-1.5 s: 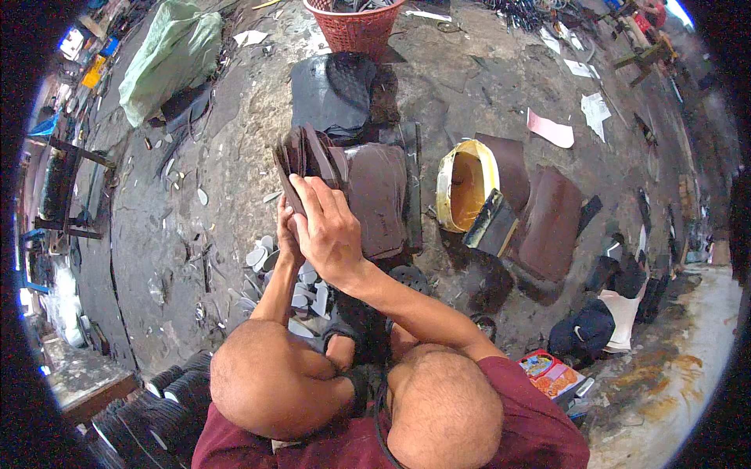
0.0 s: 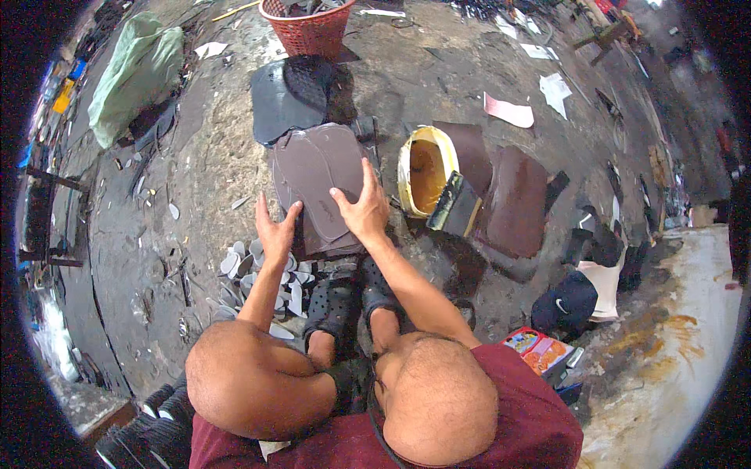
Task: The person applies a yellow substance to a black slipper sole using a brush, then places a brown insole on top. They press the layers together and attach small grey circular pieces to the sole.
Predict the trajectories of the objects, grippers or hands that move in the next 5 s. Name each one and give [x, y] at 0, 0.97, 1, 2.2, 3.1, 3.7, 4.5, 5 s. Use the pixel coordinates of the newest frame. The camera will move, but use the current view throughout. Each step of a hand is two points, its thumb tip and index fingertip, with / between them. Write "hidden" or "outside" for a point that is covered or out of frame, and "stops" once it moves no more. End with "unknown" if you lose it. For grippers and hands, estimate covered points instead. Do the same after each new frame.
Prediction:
stack of black sole sheets: [291, 97] [291, 97] [291, 97] [293, 94] [284, 85] [250, 69] [259, 154] [311, 166]
left hand: [298, 206]/[259, 194] [272, 198]/[257, 193] [270, 191]/[256, 187] [277, 119]/[278, 128] [264, 97]/[276, 104] [234, 141]/[229, 123] [195, 214]/[241, 171] [262, 159]/[281, 161]
right hand: [335, 193]/[372, 158] [349, 221]/[351, 205] [350, 216]/[352, 201] [323, 109]/[338, 102] [311, 74]/[306, 84] [282, 90]/[302, 62] [270, 253]/[276, 175] [350, 176]/[371, 131]

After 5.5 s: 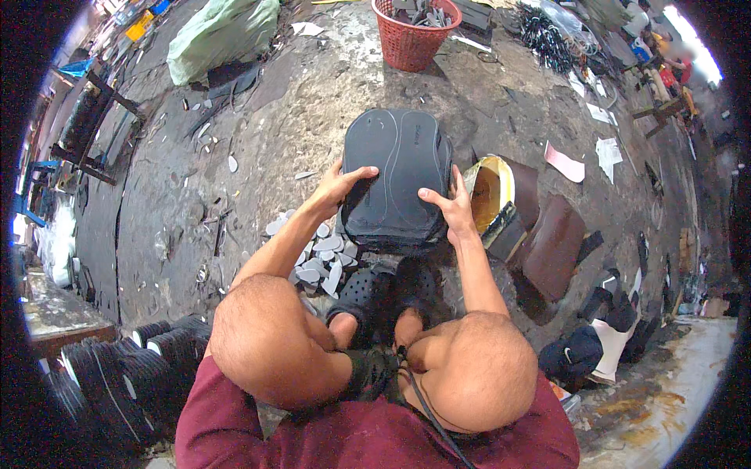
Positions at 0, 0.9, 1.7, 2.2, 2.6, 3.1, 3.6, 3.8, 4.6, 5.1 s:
pile of grey oval pieces: [317, 254] [317, 254] [297, 231] [297, 204] [318, 207] [314, 225] stops
grey oval piece: hidden hidden hidden hidden hidden [283, 202] [320, 190] [342, 171] hidden hidden
left hand: [377, 171]/[365, 163] [291, 252]/[261, 236] [311, 241]/[282, 230] [288, 192]/[266, 186] [316, 184]/[306, 180] [290, 210]/[283, 192] [304, 186]/[302, 171] [293, 163]/[290, 149] [304, 201]/[304, 191] [301, 209]/[298, 185]
right hand: [421, 194]/[451, 168] [338, 291]/[333, 237] [319, 259]/[319, 228] [309, 258]/[298, 232] [328, 271]/[314, 262] [337, 293]/[326, 284] [336, 207]/[335, 180] [345, 183]/[344, 163] [357, 213]/[349, 205] [415, 139]/[411, 133]

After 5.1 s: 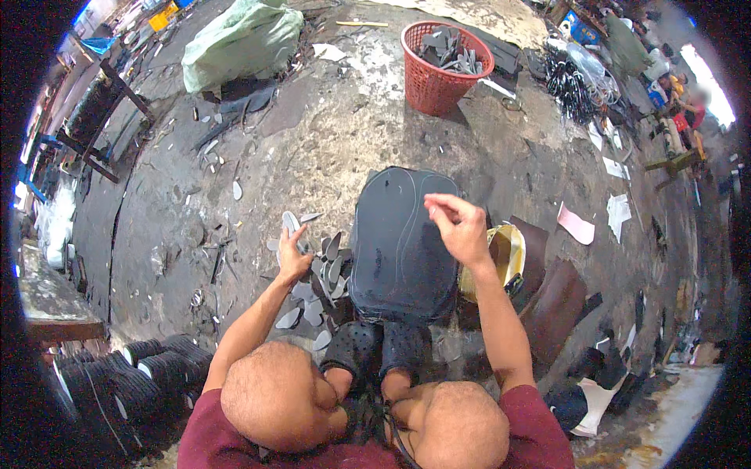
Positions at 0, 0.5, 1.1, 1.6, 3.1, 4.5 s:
red plastic basket: [445, 66] [445, 66] [445, 69] [469, 121] [466, 126] [459, 124]
left hand: [305, 251]/[304, 227] [301, 203]/[298, 175] [429, 60]/[423, 65] [439, 129]/[434, 123] [421, 80]/[395, 82] [274, 273]/[266, 258]
right hand: [434, 209]/[430, 201] [462, 175]/[460, 167] [468, 75]/[469, 80] [495, 157]/[500, 165] [484, 91]/[495, 66] [334, 227]/[317, 222]

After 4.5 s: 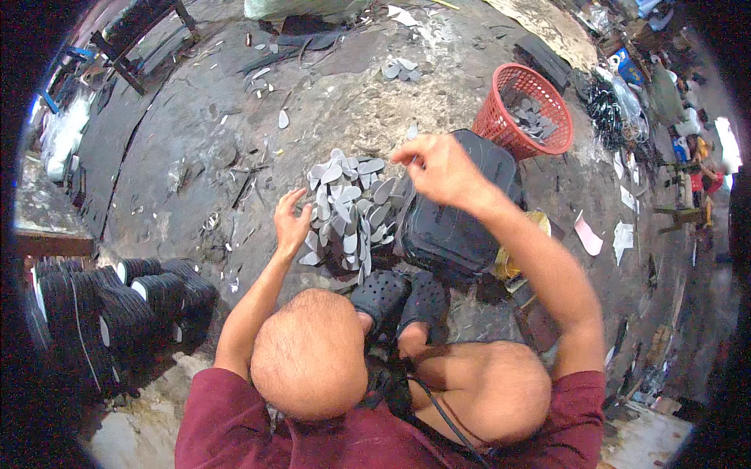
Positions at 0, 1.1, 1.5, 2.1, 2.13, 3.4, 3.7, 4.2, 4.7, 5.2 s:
red plastic basket: [523, 111] [523, 111] [523, 111] [523, 111] [523, 111] [523, 111] [533, 113] [542, 110] [545, 115] [545, 115]
grey oval piece: [412, 131] [414, 125] [371, 163] hidden hidden hidden hidden hidden hidden hidden
grey oval piece: hidden hidden hidden hidden hidden hidden hidden hidden [384, 184] [336, 222]
left hand: [314, 204]/[309, 188] [328, 164]/[326, 155] [313, 176]/[310, 167] [317, 188]/[313, 176] [316, 188]/[313, 176] [330, 189]/[338, 180] [358, 176]/[351, 162] [364, 180]/[376, 168] [366, 209]/[378, 178] [340, 221]/[329, 214]
right hand: [415, 165]/[398, 156] [410, 134]/[411, 130] [373, 157]/[373, 161] [389, 86]/[399, 67] [390, 87]/[398, 68] [522, 179]/[513, 162] [531, 149]/[532, 131] [536, 143]/[545, 115] [398, 192]/[401, 173] [386, 201]/[386, 186]

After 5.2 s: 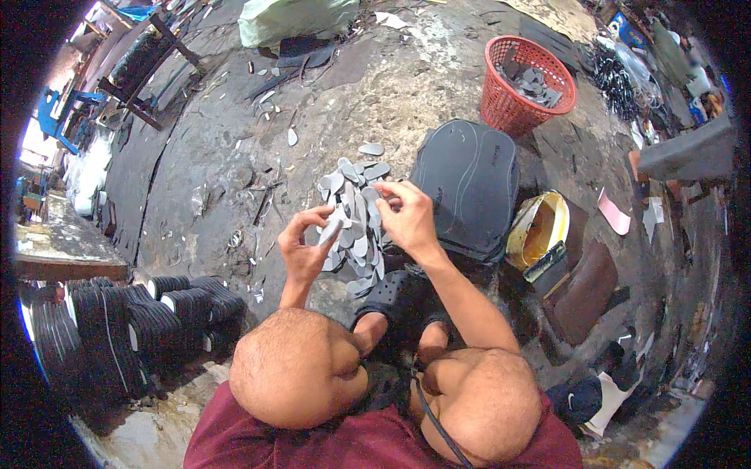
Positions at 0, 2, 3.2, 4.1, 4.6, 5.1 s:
grey oval piece: [332, 226] [395, 190] [434, 216] [429, 220] hidden hidden
black sole sheet: [466, 184] [464, 169] [475, 170] [467, 173] [473, 185] [481, 177]
left hand: [336, 225]/[324, 219] [394, 209]/[390, 196] [434, 228]/[438, 214] [431, 249]/[432, 233] [434, 248]/[440, 220] [448, 201]/[460, 200]
right hand: [379, 200]/[378, 186] [499, 195]/[492, 186] [463, 223]/[462, 205] [455, 222]/[459, 219] [496, 205]/[524, 193] [490, 222]/[557, 174]

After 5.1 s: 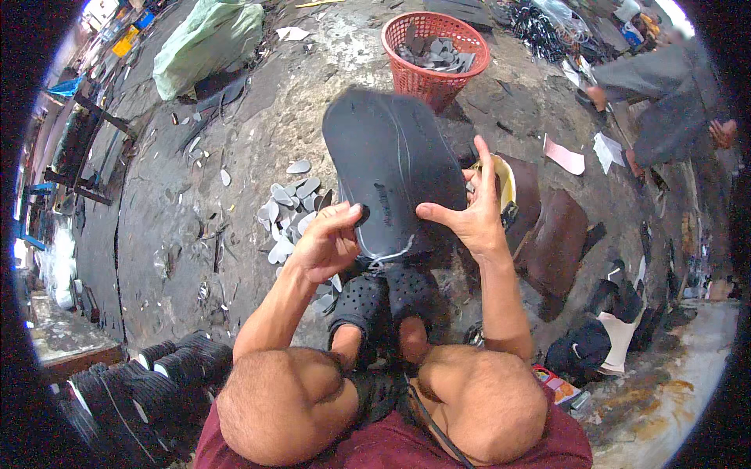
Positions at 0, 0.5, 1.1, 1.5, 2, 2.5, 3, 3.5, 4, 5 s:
grey oval piece: hidden [296, 160] [295, 190] [351, 290] [374, 200] [354, 216] [352, 216] hidden hidden hidden
black sole sheet: [391, 170] [404, 202] [387, 180] [387, 180] [380, 166] [389, 168] [390, 164] [386, 160] [385, 165] [392, 169]
left hand: [362, 205]/[377, 199] [306, 160]/[306, 157] [301, 193]/[303, 190] [344, 299]/[326, 287] [368, 221]/[366, 204] [368, 229]/[367, 215] [367, 229]/[375, 208] [373, 228]/[372, 214] [381, 249]/[373, 228] [391, 235]/[381, 210]
right hand: [414, 212]/[477, 141] [430, 191]/[443, 177] [407, 201]/[408, 184] [353, 271]/[349, 260] [424, 176]/[420, 163] [394, 224]/[387, 203] [396, 225]/[387, 202] [391, 214]/[388, 199] [392, 223]/[390, 213] [431, 185]/[448, 162]

